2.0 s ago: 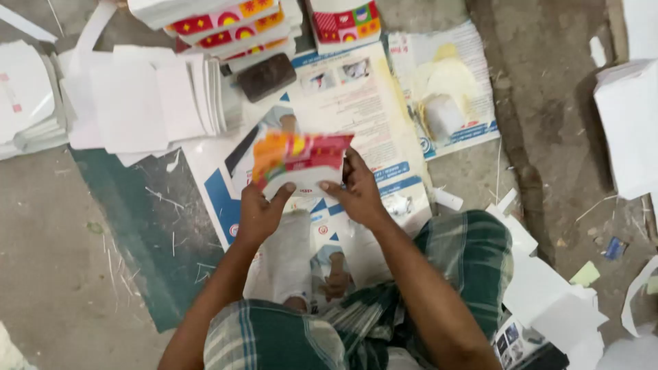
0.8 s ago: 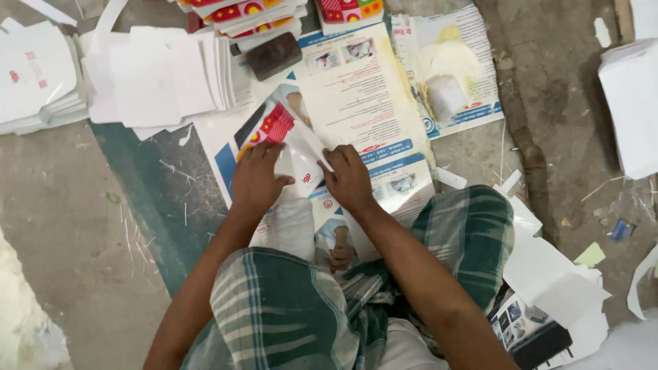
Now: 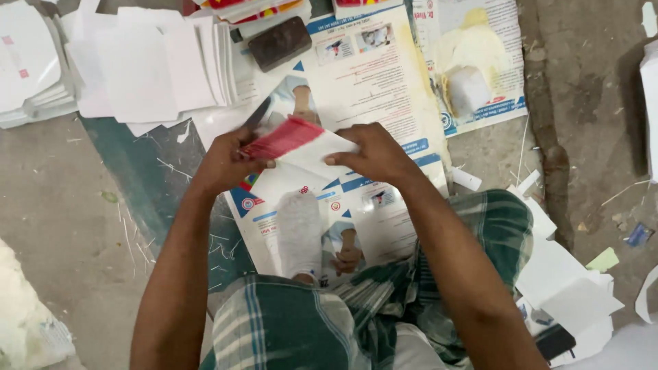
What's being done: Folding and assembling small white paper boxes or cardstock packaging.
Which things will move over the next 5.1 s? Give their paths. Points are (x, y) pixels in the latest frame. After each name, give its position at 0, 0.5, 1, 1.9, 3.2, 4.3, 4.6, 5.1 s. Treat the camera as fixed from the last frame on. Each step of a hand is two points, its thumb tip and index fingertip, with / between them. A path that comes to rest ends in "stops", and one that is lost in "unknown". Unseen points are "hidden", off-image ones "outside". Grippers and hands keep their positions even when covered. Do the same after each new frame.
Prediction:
bundle of white printed envelope blanks: (298, 152) (319, 166) (297, 179) (296, 181) (277, 161) (291, 176) (294, 202) (310, 168)
left hand: (270, 166)/(268, 138) (222, 167)/(252, 130) (237, 181)/(278, 159) (294, 205)/(295, 166) (260, 188)/(248, 188) (288, 184)/(267, 154) (282, 174)/(265, 148) (297, 178)/(305, 154)
right hand: (329, 167)/(331, 146) (375, 122)/(337, 119) (347, 118)/(313, 128) (335, 205)/(316, 183) (314, 150)/(313, 122) (313, 209)/(345, 115) (292, 202)/(271, 179) (329, 174)/(332, 148)

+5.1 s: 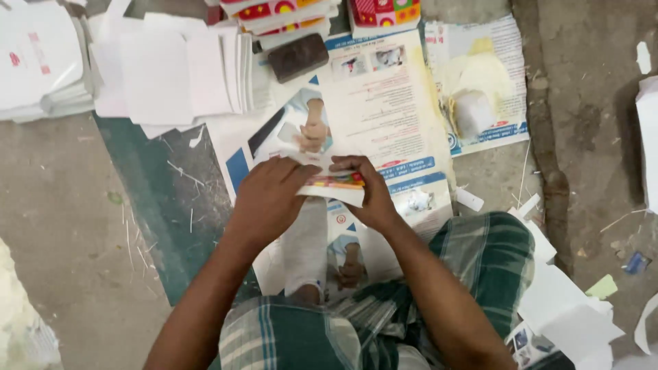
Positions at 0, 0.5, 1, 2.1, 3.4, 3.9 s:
bundle of white printed envelope blanks: (319, 183) (311, 176) (364, 140) outside stops
bundle of white printed envelope blanks: (33, 53) (33, 53) (33, 53) (33, 53) (33, 53) outside
fanned stack of white blanks: (170, 72) (170, 72) (170, 72) (143, 88) (167, 93) (182, 111)
left hand: (304, 192)/(314, 170) (302, 185)/(291, 154) (316, 159)/(278, 94) (231, 131)/(175, 106) (52, 124)/(56, 128) (54, 83)/(48, 95)
right hand: (334, 190)/(338, 166) (320, 180)/(329, 160) (381, 157)/(380, 147) (292, 170)/(291, 146) (204, 76)/(210, 68) (288, 207)/(285, 184)

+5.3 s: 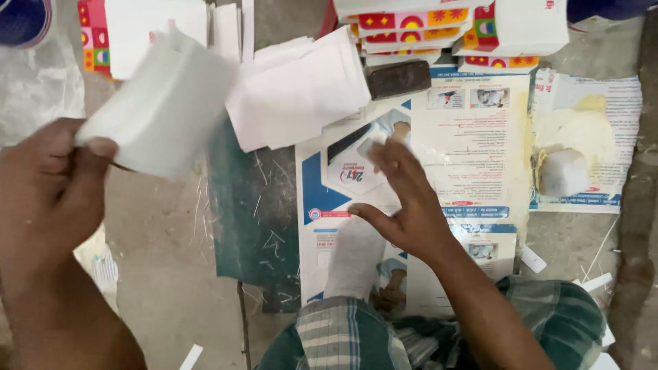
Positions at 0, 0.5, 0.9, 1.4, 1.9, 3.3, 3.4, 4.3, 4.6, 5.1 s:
bundle of white printed envelope blanks: (159, 105) (395, 246) (418, 267) (421, 250) (414, 216) (496, 311) (488, 308) (486, 314) (483, 301) (496, 300)
left hand: (121, 137)/(126, 135) (386, 212)/(372, 186) (375, 222)/(360, 187) (416, 179)/(419, 146) (420, 193)/(410, 161) (404, 223)/(391, 190) (393, 212)/(378, 199) (380, 225)/(360, 218) (364, 218)/(332, 214) (324, 196)/(329, 191)
right hand: (352, 208)/(369, 153) (399, 205)/(405, 197) (417, 225)/(431, 238) (327, 233)/(331, 226) (353, 208)/(358, 205) (458, 223)/(476, 214) (457, 230)/(469, 230) (418, 227)/(429, 208) (409, 214)/(418, 197) (397, 229)/(413, 188)

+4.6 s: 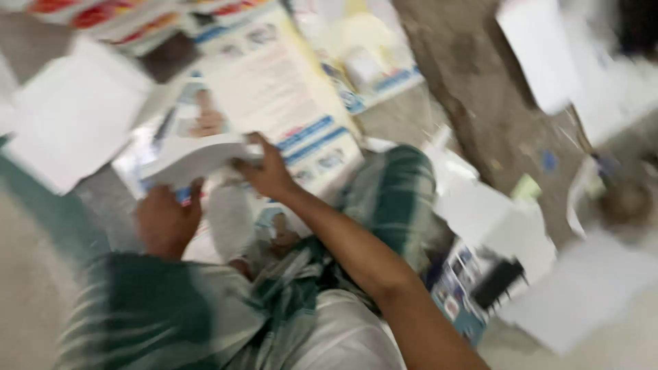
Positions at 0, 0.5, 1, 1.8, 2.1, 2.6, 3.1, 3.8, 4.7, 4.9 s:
bundle of white printed envelope blanks: (197, 162) (191, 165) (181, 148) (245, 162) (232, 147) (219, 164) (213, 155) (217, 159) (227, 158) (230, 175)
left hand: (199, 186)/(173, 199) (160, 189)/(169, 184) (185, 178)/(172, 170) (233, 180)/(212, 188) (228, 174)/(213, 174) (235, 170)/(233, 170) (240, 166)/(246, 186) (261, 194)/(259, 160) (271, 199)/(273, 165) (272, 202)/(271, 168)
right hand: (232, 160)/(237, 143) (219, 175)/(222, 138) (233, 158)/(237, 131) (273, 160)/(276, 139) (268, 156)/(271, 151) (247, 179)/(249, 177) (240, 185)/(217, 149) (261, 171)/(239, 140) (220, 111)/(238, 131) (235, 75)/(250, 98)

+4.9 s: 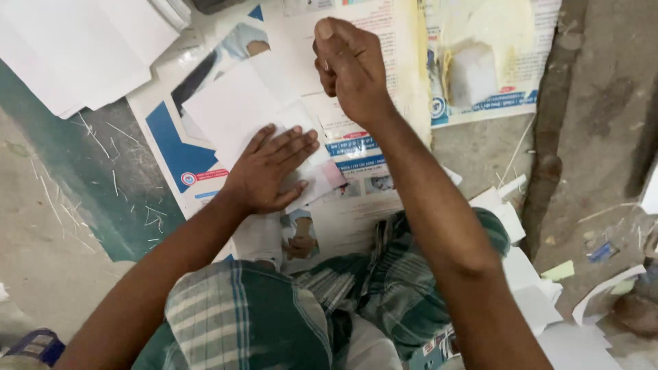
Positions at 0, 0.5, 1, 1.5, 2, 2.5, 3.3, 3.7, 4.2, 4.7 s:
bundle of white printed envelope blanks: (263, 139) (265, 129) (272, 130) (279, 125) (286, 123) (279, 113) (282, 132) (263, 129) (267, 119) (274, 121)
dark rectangular pressing block: (216, 4) (216, 4) outside (327, 72) (367, 113) (335, 136) (368, 63) (372, 52) (372, 52) (347, 103)
left hand: (304, 189)/(316, 147) (304, 175)/(322, 135) (309, 180)/(325, 141) (313, 184)/(332, 142) (303, 133)/(320, 100) (296, 138)/(315, 96) (320, 179)/(328, 130) (295, 153)/(308, 95) (334, 212)/(331, 142) (305, 152)/(301, 82)
right hand: (326, 29)/(330, 65) (312, 71)/(280, 38) outside (328, 93)/(327, 48) (351, 121)/(367, 80) (318, 153)/(326, 123) (348, 84)/(342, 56) (305, 139)/(316, 125) (287, 7)/(285, 41) (340, 108)/(347, 70)

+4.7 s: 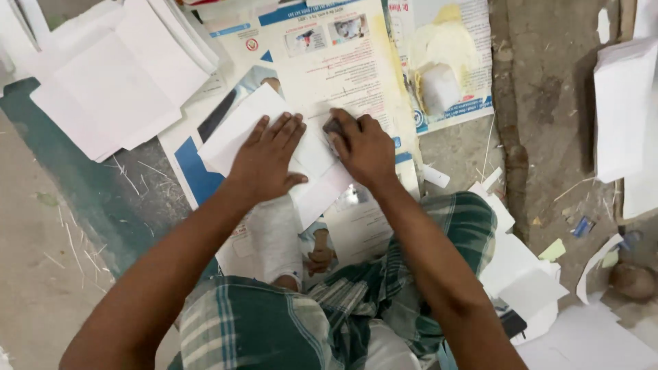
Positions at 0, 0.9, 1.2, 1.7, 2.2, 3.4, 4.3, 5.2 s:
bundle of white printed envelope blanks: (280, 156) (287, 166) (292, 168) (279, 173) (286, 182) (292, 163) (288, 130) (296, 117)
dark rectangular pressing block: (338, 134) (324, 135) (312, 136) (423, 68) (343, 94) stops
left hand: (307, 179)/(300, 124) (316, 197)/(297, 158) (300, 187)/(263, 145) (289, 189)/(230, 132) (293, 147)/(268, 105) (259, 175)/(236, 149) (266, 135)/(254, 120) (300, 121)/(296, 133)
right hand: (333, 138)/(335, 109) (320, 124)/(323, 97) (307, 135)/(308, 104) (326, 150)/(340, 110) (326, 149)/(327, 118) (331, 173)/(344, 148) (317, 145)/(327, 129) (309, 142)/(306, 124)

